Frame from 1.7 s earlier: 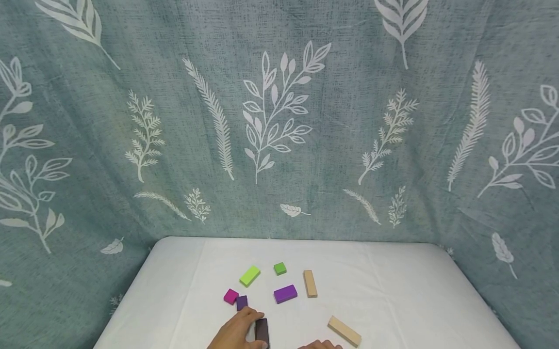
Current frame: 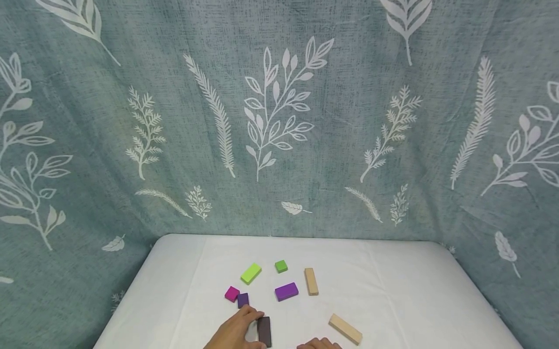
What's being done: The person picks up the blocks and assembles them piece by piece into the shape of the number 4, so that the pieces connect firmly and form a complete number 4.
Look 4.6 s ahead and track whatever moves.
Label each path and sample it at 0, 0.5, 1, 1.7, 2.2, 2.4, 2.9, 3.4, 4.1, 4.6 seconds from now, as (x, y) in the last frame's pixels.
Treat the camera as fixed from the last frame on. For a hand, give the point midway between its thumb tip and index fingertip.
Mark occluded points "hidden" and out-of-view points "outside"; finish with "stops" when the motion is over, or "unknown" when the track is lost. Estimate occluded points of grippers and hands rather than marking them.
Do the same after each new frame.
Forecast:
dark brown rectangular block: (265, 331) (267, 330) (273, 328) (285, 329) (288, 332) stops
left hand: (273, 325) (275, 325) (281, 321) (294, 321) (298, 324) (298, 326) stops

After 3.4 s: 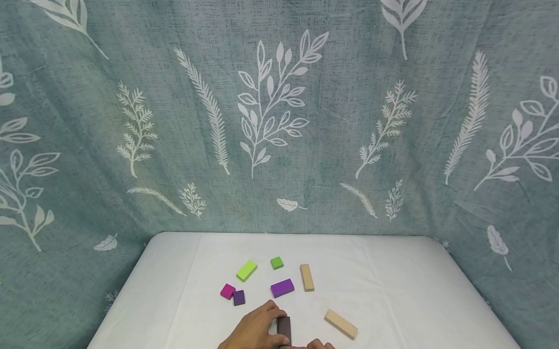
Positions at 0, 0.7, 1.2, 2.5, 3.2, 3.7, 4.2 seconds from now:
left hand: (294, 323) (294, 322) (295, 326) (295, 338) stops
right hand: outside outside outside (328, 324) (335, 324) (332, 315) (319, 294)

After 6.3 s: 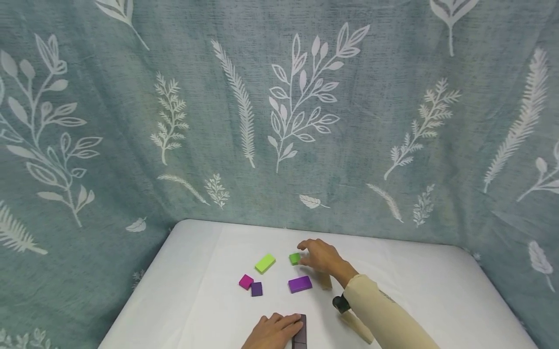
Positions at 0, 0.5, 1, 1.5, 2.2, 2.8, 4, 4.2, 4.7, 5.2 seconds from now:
small green square block: (295, 259) (295, 259) (295, 258) (296, 258) (294, 263) (297, 278) (301, 304) stops
right hand: (304, 253) (301, 255) (300, 256) (301, 255) (300, 261) (302, 276) (306, 301) stops

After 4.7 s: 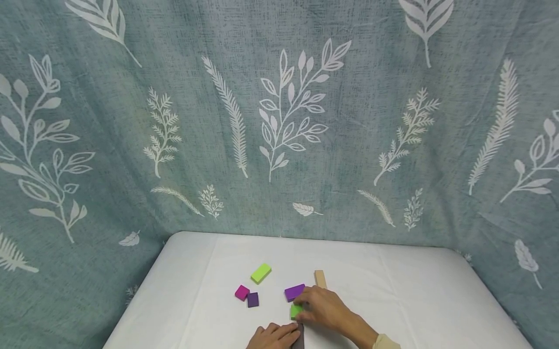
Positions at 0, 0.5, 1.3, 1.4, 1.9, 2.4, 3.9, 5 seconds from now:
right hand: (301, 307) (300, 308) (300, 312) (300, 311) (304, 305) (325, 304) (358, 330) (359, 327)

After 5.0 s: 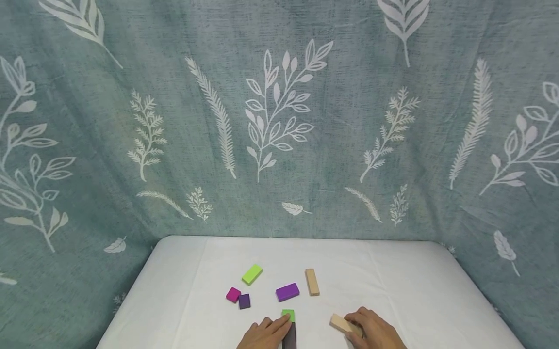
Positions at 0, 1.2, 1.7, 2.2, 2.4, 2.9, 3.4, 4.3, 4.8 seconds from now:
long natural wood block: (347, 327) (319, 313) (312, 315) stops
right hand: (349, 322) (323, 307) (316, 309) (313, 311) stops

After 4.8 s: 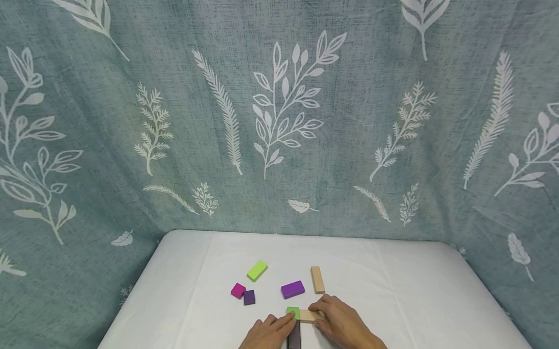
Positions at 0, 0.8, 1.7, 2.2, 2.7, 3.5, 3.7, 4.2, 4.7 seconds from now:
right hand: (316, 312) (316, 312) (323, 291) (322, 284) (321, 276) (319, 275) (319, 275) (319, 276) (315, 280)

